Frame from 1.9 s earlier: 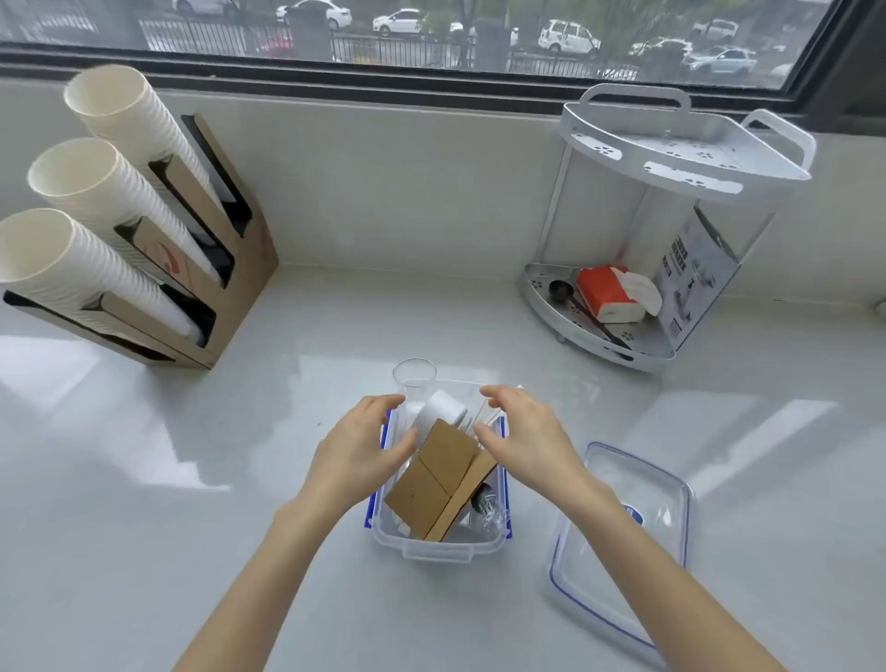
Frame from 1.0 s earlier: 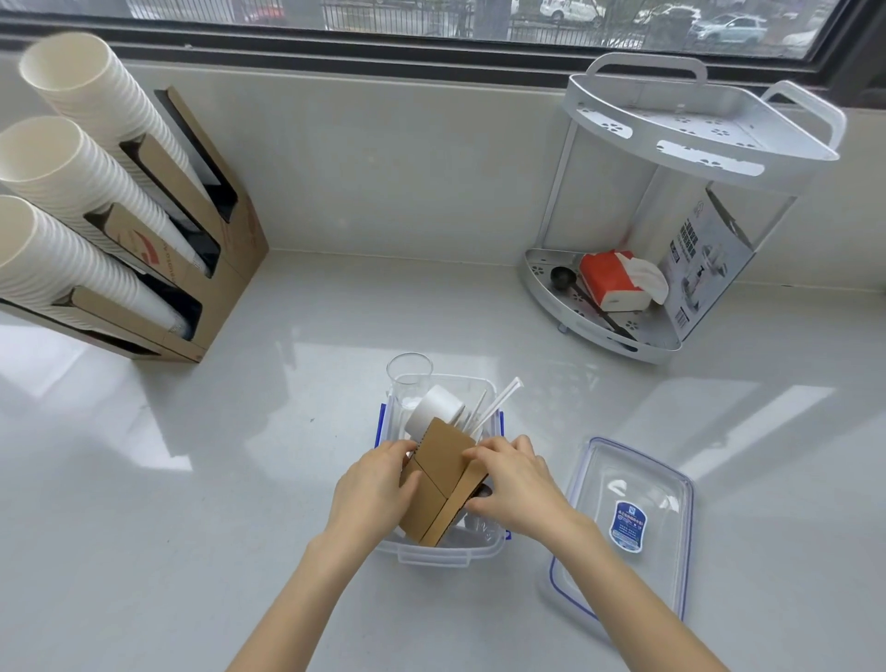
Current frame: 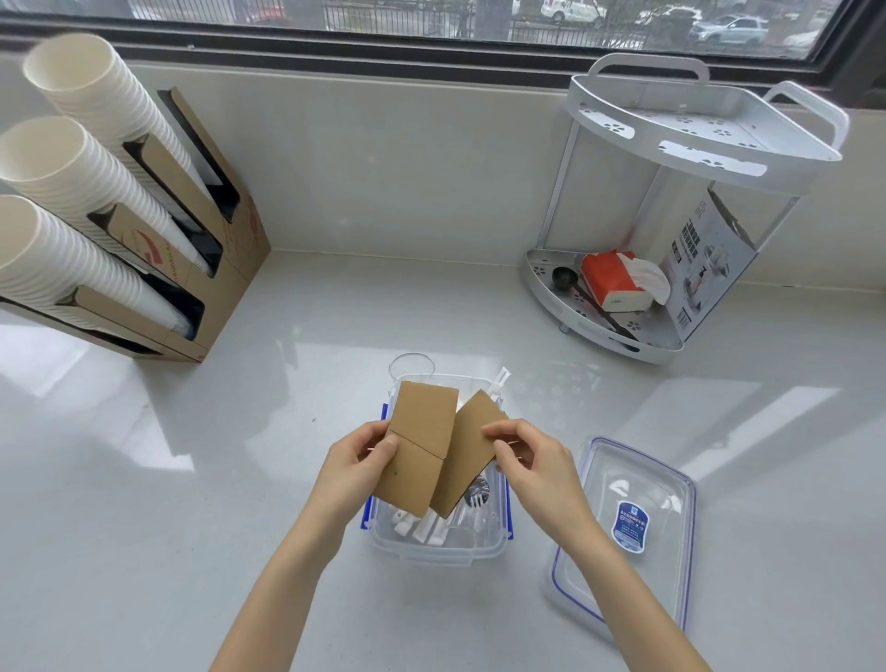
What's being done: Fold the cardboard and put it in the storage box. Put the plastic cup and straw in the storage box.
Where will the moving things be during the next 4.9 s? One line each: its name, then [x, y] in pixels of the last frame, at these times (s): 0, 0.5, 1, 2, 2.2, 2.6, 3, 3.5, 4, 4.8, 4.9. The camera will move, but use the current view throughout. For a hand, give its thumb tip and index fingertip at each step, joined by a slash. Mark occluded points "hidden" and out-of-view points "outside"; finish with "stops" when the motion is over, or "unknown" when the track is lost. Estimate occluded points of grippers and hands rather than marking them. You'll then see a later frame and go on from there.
brown cardboard cup sleeve: [417, 448] [409, 430] [425, 435] [424, 455] [426, 453] [414, 470] [396, 469] [391, 460] [389, 460] [390, 487] [390, 487]
brown cardboard cup sleeve: [467, 452] [502, 386] [444, 420] [427, 455] [427, 453] [409, 470] [392, 469] [387, 460] [385, 460] [384, 487] [384, 487]
left hand: [391, 432]/[409, 420] [395, 436]/[401, 423] [426, 437]/[422, 412] [403, 435]/[422, 441] [397, 434]/[408, 427] [388, 459]/[400, 455] [383, 472]/[396, 453] [384, 479]/[387, 440] [388, 475]/[383, 434] [420, 398]/[414, 382] [414, 397]/[410, 392]
right hand: [493, 439]/[478, 430] [528, 408]/[538, 381] [466, 442]/[490, 428] [446, 450]/[442, 443] [449, 440]/[448, 442] [421, 456]/[427, 459] [387, 464]/[394, 458] [398, 435]/[397, 408] [393, 452]/[389, 420] [420, 462]/[421, 449] [426, 456]/[422, 455]

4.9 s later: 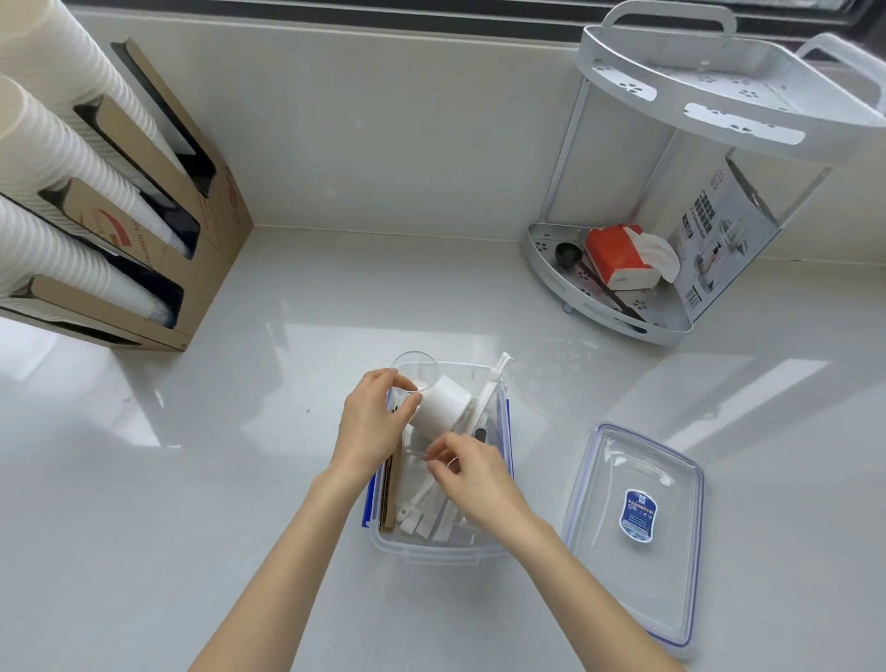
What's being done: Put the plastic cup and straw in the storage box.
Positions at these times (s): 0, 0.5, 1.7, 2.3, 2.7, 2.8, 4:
clear plastic cup: [414, 378] [388, 380] [395, 442] [398, 453] [407, 457] [421, 465] [386, 450]
clear plastic cup: [424, 446] [470, 402] [396, 431] [398, 442] [407, 445] [420, 452] [387, 441]
clear plastic cup: hidden [475, 504] [475, 504] [476, 454] [478, 415] [467, 406] [385, 436]
white paper-wrapped straw: [479, 412] [479, 412] [479, 412] [479, 412] [479, 412] [479, 412] [462, 420]
left hand: [414, 390]/[410, 383] [401, 388]/[374, 349] [405, 437]/[379, 389] [407, 445]/[382, 398] [419, 455]/[397, 403] [434, 465]/[418, 412] [393, 443]/[372, 394]
right hand: [428, 453]/[424, 449] [497, 393]/[490, 393] [462, 448]/[445, 421] [442, 460]/[428, 457] [502, 378]/[485, 374] [491, 373]/[474, 368] [453, 411]/[479, 393]

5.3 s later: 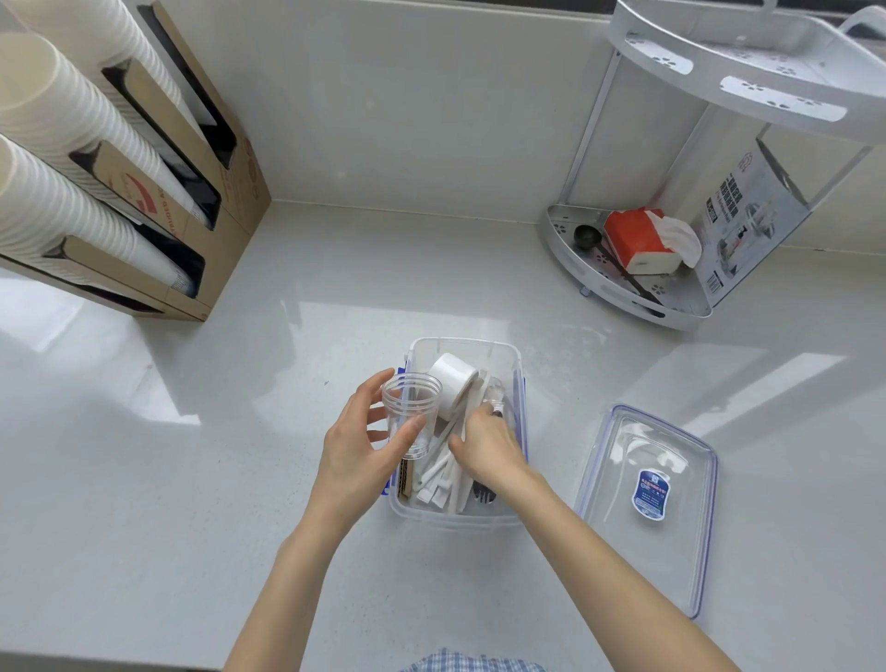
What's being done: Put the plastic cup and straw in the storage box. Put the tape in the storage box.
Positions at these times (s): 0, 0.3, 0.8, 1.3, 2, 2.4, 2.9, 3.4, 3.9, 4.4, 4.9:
clear plastic cup: [411, 418] [414, 421] [418, 421] [422, 420] [439, 435] [438, 464] [438, 478] stops
clear plastic cup: [411, 412] [414, 414] [418, 414] [422, 413] [440, 428] [439, 459] [438, 472] stops
clear plastic cup: [411, 405] [414, 407] [418, 407] [423, 406] [440, 421] [439, 453] [440, 467] stops
white paper-wrapped straw: [469, 434] [466, 439] [471, 440] [478, 437] [491, 455] stops
bunch of white wrapped straws: [446, 464] [448, 466] [466, 463] stops
left hand: [420, 413]/[399, 364] [423, 416]/[406, 367] [425, 416]/[408, 366] [429, 415]/[410, 365] [456, 420]/[434, 378] [437, 437]/[435, 405] [429, 428]/[435, 405] [445, 397]/[444, 362] [451, 394]/[445, 346] [454, 401]/[447, 350] [485, 381]/[487, 350]
right hand: [460, 431]/[485, 414] [439, 431]/[497, 401] [471, 444]/[501, 389] [469, 458]/[454, 438] [457, 409]/[453, 407] [441, 432]/[438, 437] [466, 405]/[454, 399] [474, 382]/[454, 349] [457, 368]/[464, 365] [477, 367]/[463, 357] [519, 375]/[515, 349]

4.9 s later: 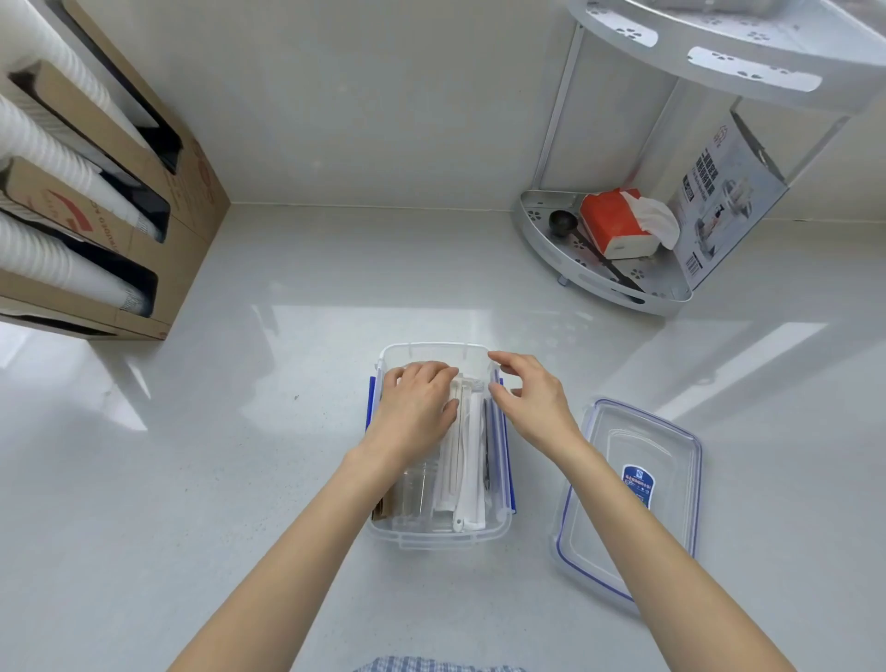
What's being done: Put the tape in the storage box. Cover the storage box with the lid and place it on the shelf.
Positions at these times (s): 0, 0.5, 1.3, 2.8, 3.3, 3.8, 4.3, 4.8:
clear lid with blue trim: [633, 495] [633, 495] [633, 495] [633, 495] [633, 495] [629, 501] [623, 500] [640, 468]
left hand: [458, 389]/[458, 354] [459, 395]/[458, 378] [454, 395]/[464, 380] [460, 379]/[473, 361] [541, 412]/[547, 384] [594, 481]/[579, 442] [582, 501]/[563, 480] [593, 472]/[575, 432]
right hand: [493, 379]/[488, 351] [493, 381]/[490, 354] [492, 380]/[490, 353] [502, 377]/[502, 350] [586, 429]/[585, 399] [679, 495]/[694, 465] [674, 517]/[693, 511] [699, 481]/[711, 469]

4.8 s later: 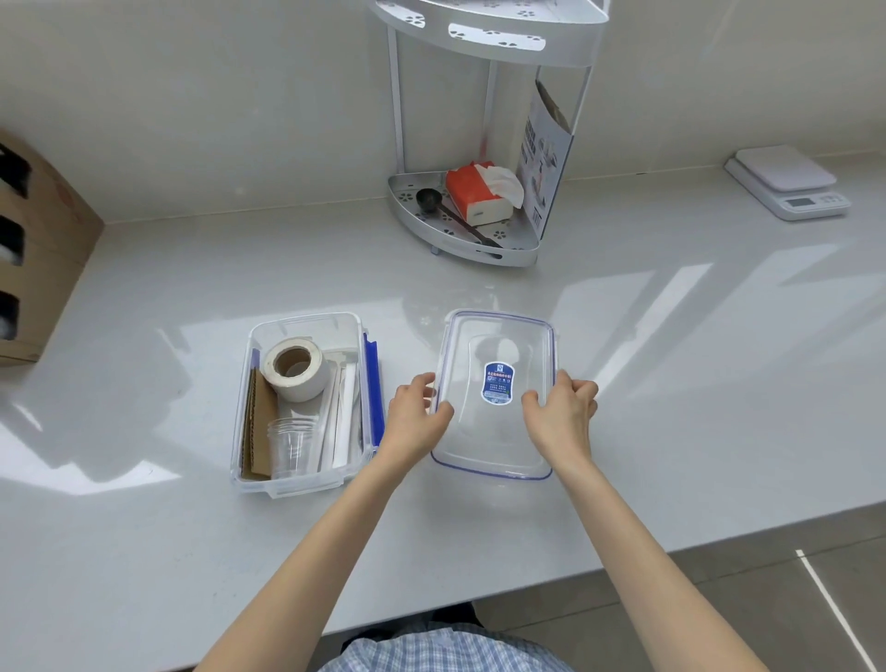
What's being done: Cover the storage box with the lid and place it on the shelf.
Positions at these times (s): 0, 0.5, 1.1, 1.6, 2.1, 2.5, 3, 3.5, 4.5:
clear lid with blue trim: [497, 392] [433, 353] [311, 382] [309, 393] stops
left hand: [444, 398]/[434, 370] [370, 367]/[355, 335] [252, 405]/[238, 381] [244, 419]/[237, 393] stops
right hand: [537, 390]/[553, 381] [471, 349]/[488, 336] [361, 374]/[355, 376] [353, 381]/[362, 354] [349, 378]/[363, 360] [350, 376]/[368, 360] [360, 378]/[357, 400] [354, 376]/[393, 374] [342, 380]/[370, 366]

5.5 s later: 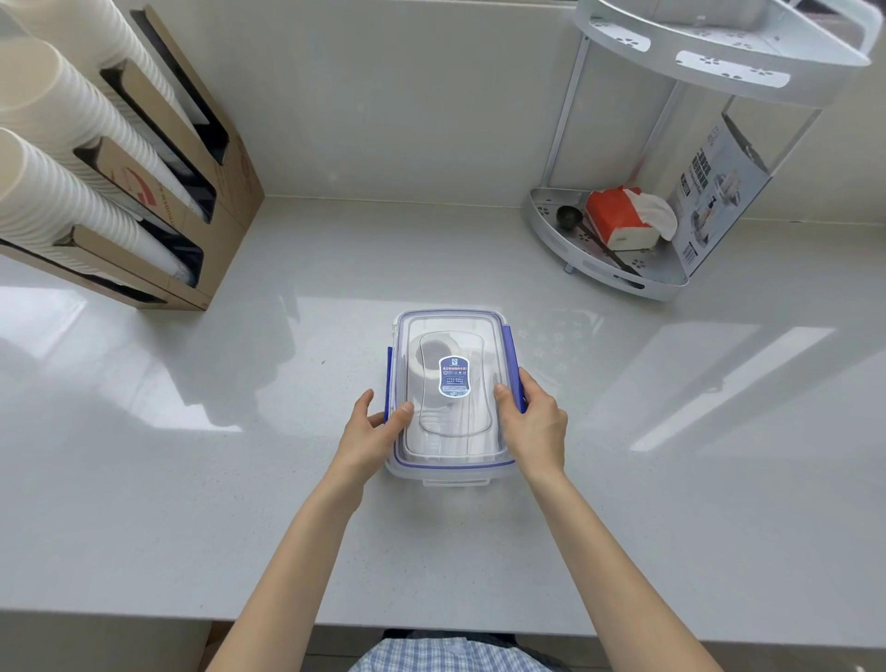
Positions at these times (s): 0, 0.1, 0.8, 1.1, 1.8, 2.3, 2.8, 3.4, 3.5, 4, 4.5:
white tape roll: [438, 355] [438, 355] [438, 355] [438, 355] [439, 357] [462, 314] hidden hidden hidden hidden hidden
clear lid with blue trim: [453, 384] [453, 384] [452, 384] [453, 385] [455, 385] [479, 336] [548, 206] outside outside outside outside
clear storage box with blue latches: [453, 400] [453, 400] [453, 400] [453, 402] [455, 402] [480, 357] [553, 237] outside outside outside outside
left hand: [411, 400]/[370, 382] [409, 398]/[360, 381] [403, 399]/[404, 385] [405, 398]/[398, 379] [411, 403]/[411, 396] [428, 350]/[437, 347] [484, 227]/[491, 229] outside outside outside outside
right hand: [499, 382]/[511, 366] [499, 382]/[511, 367] [499, 381]/[513, 367] [499, 383]/[513, 369] [497, 399]/[509, 396] [528, 359]/[521, 354] [617, 220]/[596, 230] outside outside outside outside

